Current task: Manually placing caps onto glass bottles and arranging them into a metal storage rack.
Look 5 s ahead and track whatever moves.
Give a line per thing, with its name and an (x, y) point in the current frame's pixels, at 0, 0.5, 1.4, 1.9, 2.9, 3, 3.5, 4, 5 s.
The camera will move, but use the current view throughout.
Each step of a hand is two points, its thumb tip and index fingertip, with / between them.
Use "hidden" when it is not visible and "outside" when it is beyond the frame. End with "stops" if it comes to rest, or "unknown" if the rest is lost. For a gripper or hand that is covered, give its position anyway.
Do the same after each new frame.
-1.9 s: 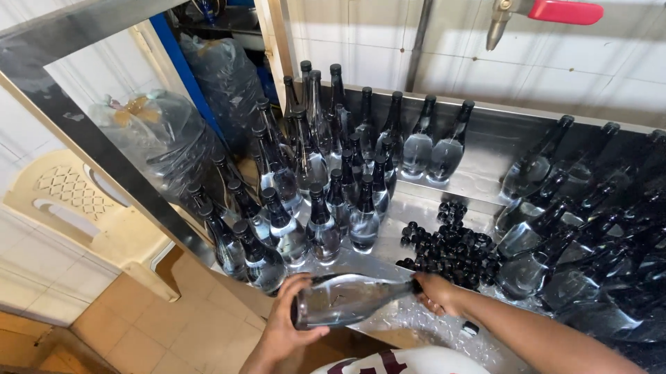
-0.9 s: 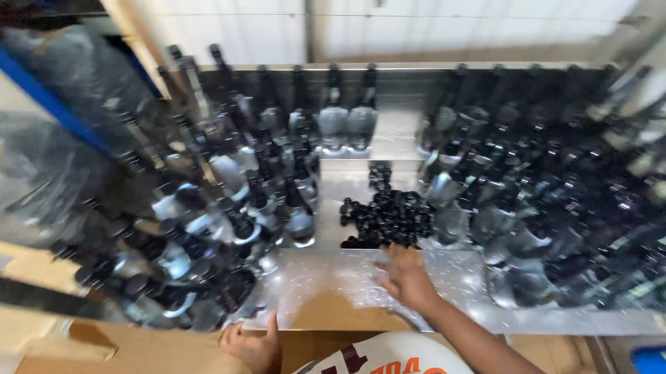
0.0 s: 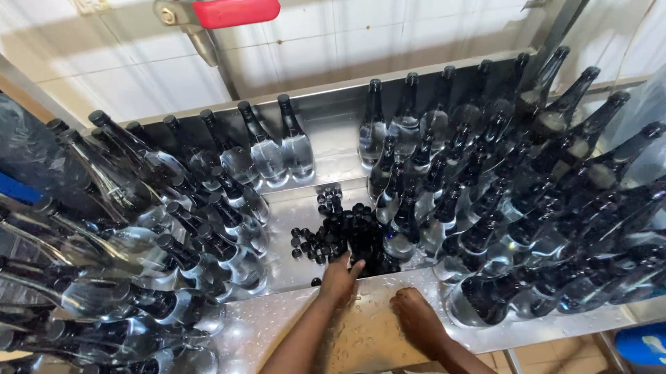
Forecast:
glass bottle with black neck: (402, 233) (402, 233) (405, 237) (328, 303) (331, 287) (332, 288) (323, 273) (313, 262) (270, 191)
black bottle cap: hidden hidden (405, 213) hidden hidden hidden hidden (372, 259) (255, 167)
left hand: (364, 260)/(349, 250) (333, 217)/(325, 208) (419, 219)/(414, 222) (353, 284)/(348, 290) (357, 282)/(345, 274) (360, 295)/(348, 285) (344, 272)/(331, 264) (350, 274)/(340, 253) (284, 193)/(248, 186)
right hand: (393, 305)/(389, 312) (404, 289)/(398, 286) (411, 282)/(409, 284) (329, 287)/(337, 282) (369, 260)/(395, 261) (372, 272)/(374, 266) (345, 259)/(357, 238) (370, 242)/(374, 266) (317, 217)/(317, 215)

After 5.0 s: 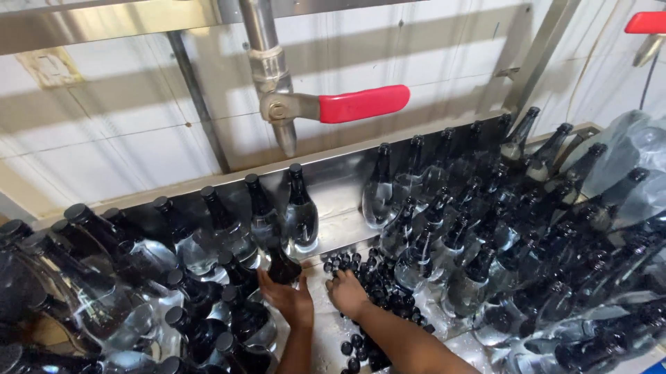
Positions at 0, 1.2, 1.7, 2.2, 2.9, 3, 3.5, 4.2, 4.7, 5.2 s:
glass bottle with black neck: (283, 270) (298, 272) stops
glass bottle with black neck: (413, 265) (427, 264) (433, 281) outside outside outside outside (303, 307) (308, 310) (308, 310)
black bottle cap: hidden hidden (455, 258) outside outside outside (482, 356) (297, 275) stops
left hand: (302, 272)/(260, 269) (381, 306)/(381, 295) (354, 336)/(357, 326) outside/(320, 357) outside outside/(300, 363) outside (335, 326)/(323, 302) (359, 360)/(358, 366) (367, 358)/(363, 346)
right hand: (333, 291)/(331, 288) (427, 219)/(425, 211) (443, 259)/(419, 242) (467, 306)/(452, 325) (497, 330)/(458, 320) (488, 312)/(462, 325) (392, 291)/(403, 294) (321, 283)/(325, 278) (366, 274)/(357, 280) (402, 203)/(406, 195)

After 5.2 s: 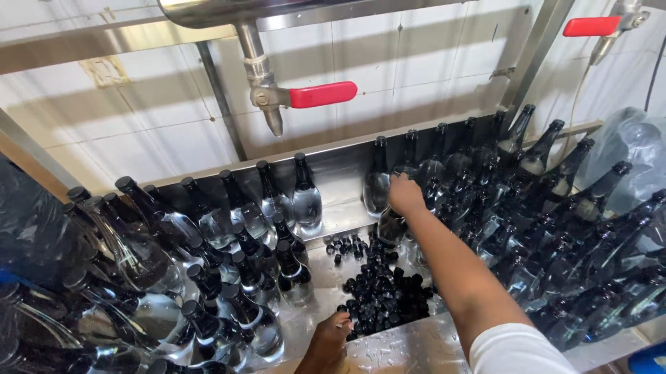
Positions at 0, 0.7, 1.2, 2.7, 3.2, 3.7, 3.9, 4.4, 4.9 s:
glass bottle with black neck: (392, 220) (370, 310) (346, 342) (309, 319) (303, 310) stops
glass bottle with black neck: (521, 332) (521, 332) (521, 332) (521, 332) (521, 332) (518, 332) (517, 332) (511, 336) (389, 335)
black bottle cap: (396, 179) (439, 275) (416, 278) (292, 285) (289, 276) stops
black bottle cap: hidden hidden hidden hidden hidden (483, 281) (566, 278) (526, 299) (493, 317)
left hand: (351, 320)/(350, 313) (315, 304)/(337, 304) (295, 348)/(307, 339) (355, 333)/(351, 315) (334, 334)/(326, 308) (368, 318)/(351, 309) (377, 310)/(357, 295) (391, 310)/(372, 296) (350, 354)/(339, 334)
right hand: (390, 191)/(395, 184) (439, 261)/(422, 255) (419, 295)/(424, 282) (282, 300)/(291, 283) (341, 310)/(337, 303) (465, 284)/(463, 280) (547, 296)/(549, 297) (532, 323)/(533, 323) (479, 288)/(460, 287)

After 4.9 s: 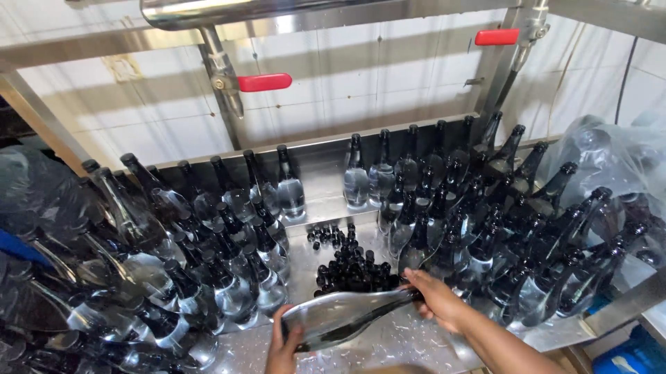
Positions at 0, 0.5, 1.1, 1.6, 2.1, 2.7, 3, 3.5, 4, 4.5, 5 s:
glass bottle with black neck: (341, 316) (332, 313) (324, 297) (301, 245) (303, 222) stops
glass bottle with black neck: (415, 249) (415, 249) (415, 249) (415, 249) (415, 249) (415, 249) (424, 255) (435, 263) (395, 291) (325, 315) (335, 307)
black bottle cap: (413, 292) (396, 278) (392, 260) (290, 211) (296, 194) (292, 200) stops
black bottle cap: hidden hidden hidden hidden hidden hidden (383, 252) (395, 259) (412, 268) (393, 273) (408, 282)
left hand: (296, 323)/(292, 307) (279, 318)/(284, 314) (284, 316)/(273, 286) (326, 291)/(302, 273) (329, 252)/(319, 242) (346, 282)/(320, 277) (348, 259)/(322, 260) (372, 263)/(352, 253) (337, 304)/(357, 314) (283, 311)/(301, 322) (312, 340)/(297, 295)
right hand: (411, 270)/(400, 271) (399, 260)/(398, 276) (395, 242)/(401, 266) (289, 216)/(295, 213) (299, 209)/(305, 196) (334, 256)/(327, 252) (379, 258)/(380, 254) (441, 236)/(448, 237) (418, 276)/(404, 270) (396, 287)/(399, 270) (411, 270)/(401, 285)

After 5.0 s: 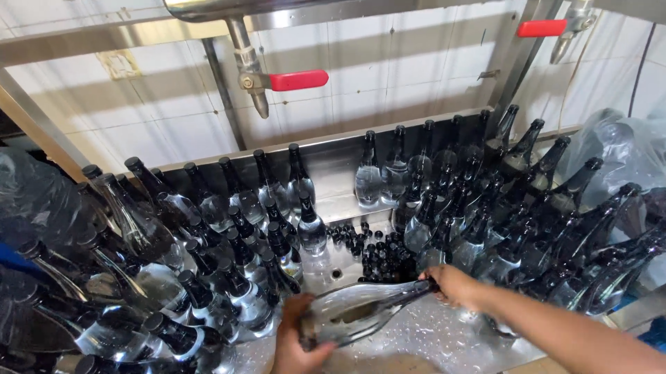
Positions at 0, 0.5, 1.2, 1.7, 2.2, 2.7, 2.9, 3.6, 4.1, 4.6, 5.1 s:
glass bottle with black neck: (356, 311) (321, 267) (314, 251) stops
glass bottle with black neck: (367, 179) (367, 179) (367, 179) (367, 179) (369, 184) (365, 280) (359, 310) (344, 297) (349, 293) (340, 299) (311, 286)
black bottle cap: (431, 283) (319, 230) (306, 222) (306, 222) (306, 222) (306, 222) (306, 222) hidden hidden hidden hidden
black bottle cap: hidden hidden (349, 240) (368, 141) (366, 139) (408, 232) (433, 286) (420, 272) (427, 262) (388, 237) (301, 256)
left hand: (335, 346)/(317, 300) (326, 324)/(311, 309) (337, 292)/(341, 293) (355, 274)/(331, 252) (347, 289)/(328, 271) (317, 290)/(346, 296) (318, 307)/(322, 298) (303, 304)/(291, 297) (297, 295)/(300, 297) (314, 348)/(323, 331) (337, 317)/(333, 294)
right hand: (432, 270)/(422, 286) (312, 234)/(318, 237) (345, 250)/(349, 250) (361, 152)/(366, 155) (364, 154)/(365, 144) (401, 235)/(393, 222) (426, 266)/(414, 263) (420, 243)/(408, 259) (435, 250)/(438, 262) (382, 224)/(380, 241) (294, 258)/(301, 259)

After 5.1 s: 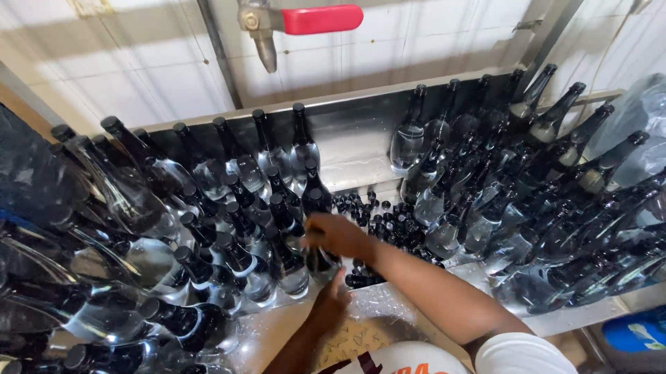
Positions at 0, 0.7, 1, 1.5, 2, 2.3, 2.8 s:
glass bottle with black neck: (447, 231) (452, 235) (454, 237) (455, 244) (420, 320) (386, 343) (359, 360)
black bottle cap: hidden (416, 201) (457, 177) (462, 181) (494, 286) (448, 285) (421, 294)
left hand: (350, 293)/(345, 267) (374, 286)/(364, 276) (395, 283)/(383, 271) (390, 295)/(379, 282) (355, 321)/(365, 311) outside/(315, 350) outside/(295, 368)
right hand: (306, 233)/(313, 233) (408, 217)/(412, 212) (448, 191)/(459, 196) (461, 199)/(460, 191) (494, 275)/(471, 265) (458, 281)/(431, 268) (422, 271)/(412, 273)

